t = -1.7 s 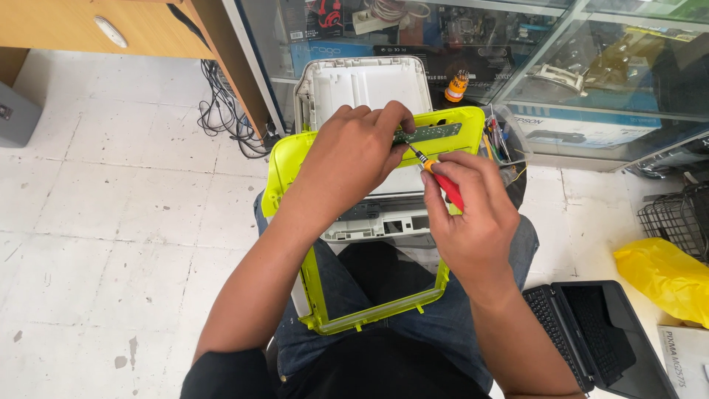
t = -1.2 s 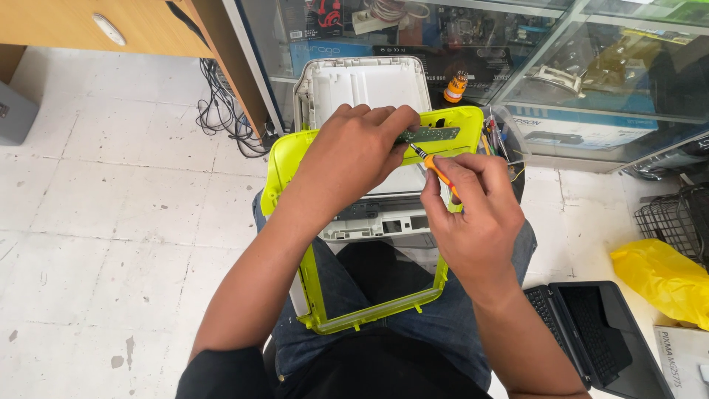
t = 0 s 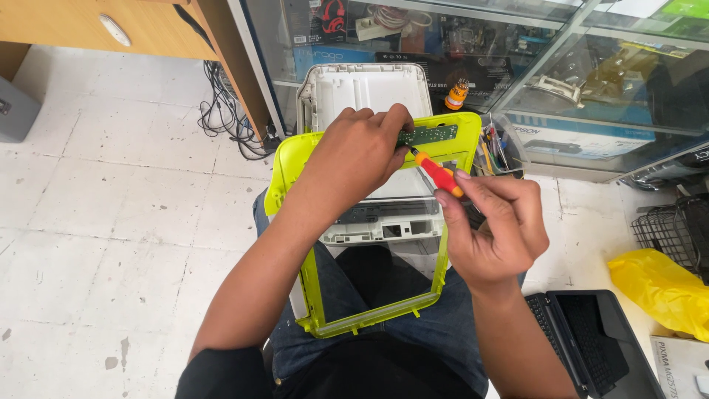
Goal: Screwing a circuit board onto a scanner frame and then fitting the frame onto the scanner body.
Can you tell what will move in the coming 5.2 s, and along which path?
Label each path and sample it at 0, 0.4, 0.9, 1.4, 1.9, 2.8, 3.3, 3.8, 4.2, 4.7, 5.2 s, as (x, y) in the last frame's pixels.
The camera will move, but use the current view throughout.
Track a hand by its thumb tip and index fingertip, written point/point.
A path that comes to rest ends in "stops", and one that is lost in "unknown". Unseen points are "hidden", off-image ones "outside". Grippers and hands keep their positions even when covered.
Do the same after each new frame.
lime green scanner frame with glass: (372, 226) (372, 226) (374, 226) (373, 226) (373, 226) (371, 224) (372, 226) (372, 227) (371, 227) (370, 224) (357, 198)
red and yellow screwdriver: (434, 172) (437, 168) (437, 168) (438, 168) (436, 165) (433, 163) (439, 168) (440, 167) (441, 166) (437, 171) (559, 204)
small green circuit board: (425, 135) (425, 135) (427, 135) (427, 135) (425, 134) (424, 133) (427, 134) (429, 137) (425, 134) (423, 132) (353, 112)
left hand: (403, 150)/(401, 127) (403, 149)/(401, 129) (404, 150)/(402, 129) (404, 149)/(402, 128) (405, 149)/(400, 128) (407, 149)/(396, 128) (409, 150)/(400, 130) (412, 149)/(402, 132) (409, 149)/(398, 131) (407, 149)/(396, 130) (333, 125)/(321, 110)
right hand: (444, 186)/(461, 175) (453, 187)/(456, 181) (451, 186)/(459, 179) (456, 187)/(460, 181) (459, 190)/(460, 178) (451, 185)/(455, 175) (453, 190)/(461, 183) (458, 189)/(465, 177) (449, 182)/(465, 171) (427, 177)/(447, 166) (556, 204)/(566, 198)

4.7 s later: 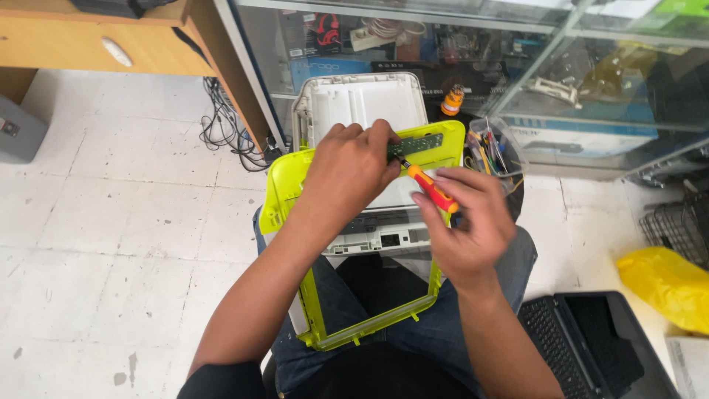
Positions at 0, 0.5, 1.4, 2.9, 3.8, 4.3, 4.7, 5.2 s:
lime green scanner frame with glass: (366, 237) (351, 212) (342, 212) (388, 236) (384, 243) (381, 247) (379, 256) (386, 258)
red and yellow screwdriver: (427, 185) (559, 208) (472, 196) (539, 198) (508, 197) (507, 192) (502, 189) (499, 195)
small green circuit board: (414, 144) (343, 127) (299, 143) (429, 159) (443, 166) stops
left hand: (399, 161)/(387, 143) (324, 141)/(311, 127) (283, 152)/(261, 142) (425, 167)/(420, 144) (435, 176)/(428, 157) (439, 179)/(431, 162) (424, 179)/(426, 165) (428, 182)/(430, 165)
right hand: (417, 191)/(436, 180) (555, 208)/(565, 202) (465, 201)/(474, 190) (512, 175)/(514, 172) (471, 171)/(504, 155) (473, 172)/(488, 163) (471, 168)/(478, 166) (475, 172)/(480, 169)

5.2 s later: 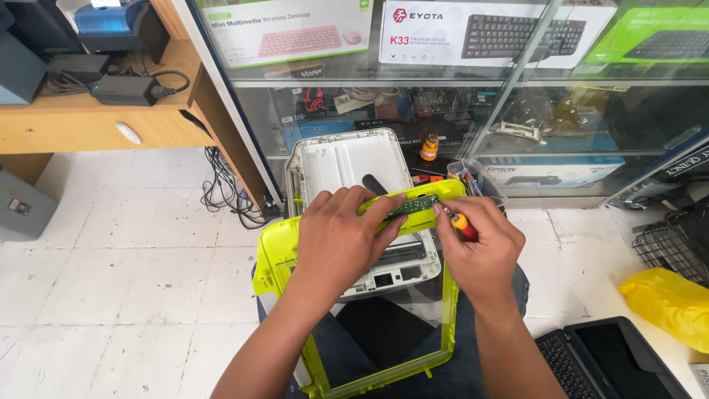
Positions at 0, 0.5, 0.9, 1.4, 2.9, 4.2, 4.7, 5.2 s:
red and yellow screwdriver: (461, 223) (455, 222) (459, 219) (453, 224) (453, 227) (448, 225) (445, 228) (446, 232)

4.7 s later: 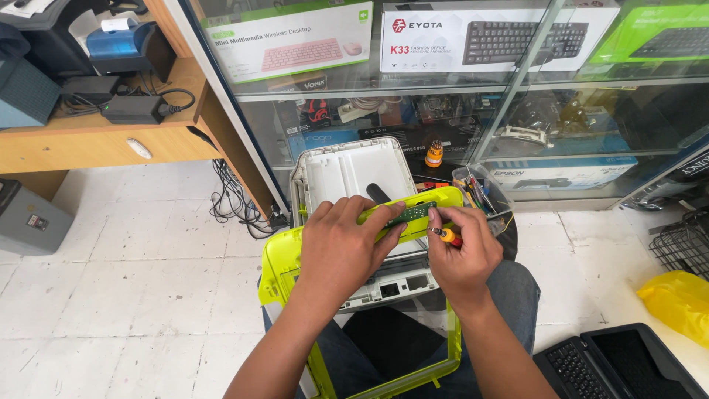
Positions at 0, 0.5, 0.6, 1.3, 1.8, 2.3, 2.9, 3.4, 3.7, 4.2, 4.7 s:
red and yellow screwdriver: (448, 236) (448, 240) (450, 239) (453, 237) (451, 241) (452, 241) (451, 239) (457, 237) (457, 241) (459, 237) (520, 243)
right hand: (434, 207)/(441, 209) (431, 209)/(437, 208) (434, 209)/(439, 207) (437, 206)/(444, 205) (438, 210)/(441, 208) (442, 210)/(444, 207) (438, 207)/(442, 206) (439, 206)/(445, 207) (440, 211)/(443, 209) (436, 214)/(450, 213) (507, 245)/(542, 232)

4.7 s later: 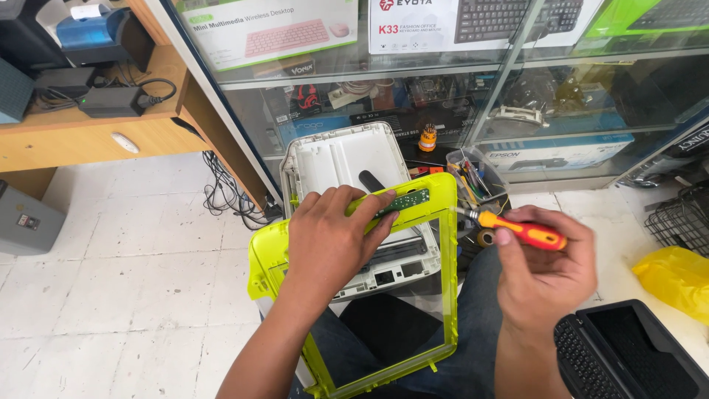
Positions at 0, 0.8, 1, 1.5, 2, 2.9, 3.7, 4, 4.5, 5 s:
red and yellow screwdriver: (513, 227) (481, 217) (479, 218) (469, 221) (460, 224) (467, 222) (464, 226) (473, 223) (472, 221) (467, 220)
right hand: (500, 229)/(536, 215) (477, 224)/(515, 199) (474, 222)/(510, 200) (496, 245)/(505, 210) (460, 236)/(490, 225) (478, 243)/(507, 233) (487, 249)/(490, 234) (476, 242)/(506, 233) stops

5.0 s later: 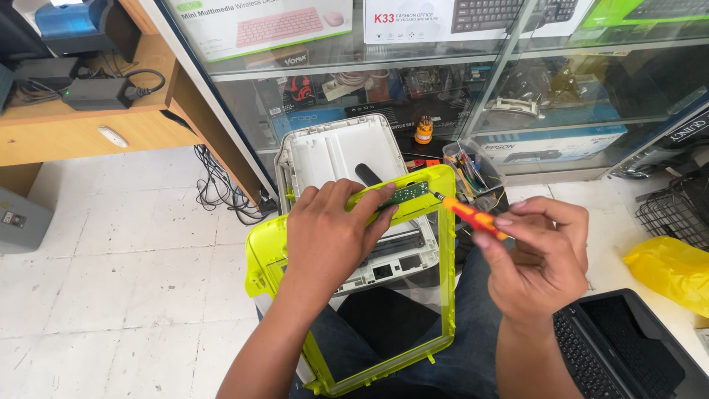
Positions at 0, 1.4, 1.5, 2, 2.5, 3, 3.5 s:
lime green scanner frame with glass: (361, 279) (356, 280) (356, 280) (356, 282) (362, 274) (305, 275) (302, 275)
red and yellow screwdriver: (469, 214) (461, 212) (462, 214) (462, 221) (515, 218) (540, 315) (539, 275)
small green circuit board: (402, 194) (398, 195) (398, 195) (400, 198) (378, 196) (244, 199) (235, 209)
left hand: (397, 207)/(387, 187) (384, 208)/(385, 193) (382, 209)/(383, 196) (385, 212)/(384, 198) (374, 206)/(367, 186) (252, 210)/(225, 219) (244, 217)/(216, 204)
right hand: (479, 231)/(508, 222) (476, 226)/(498, 220) (476, 228)/(500, 222) (468, 234)/(497, 231) (532, 222)/(558, 228) (538, 316)/(543, 313) (539, 281)/(548, 275)

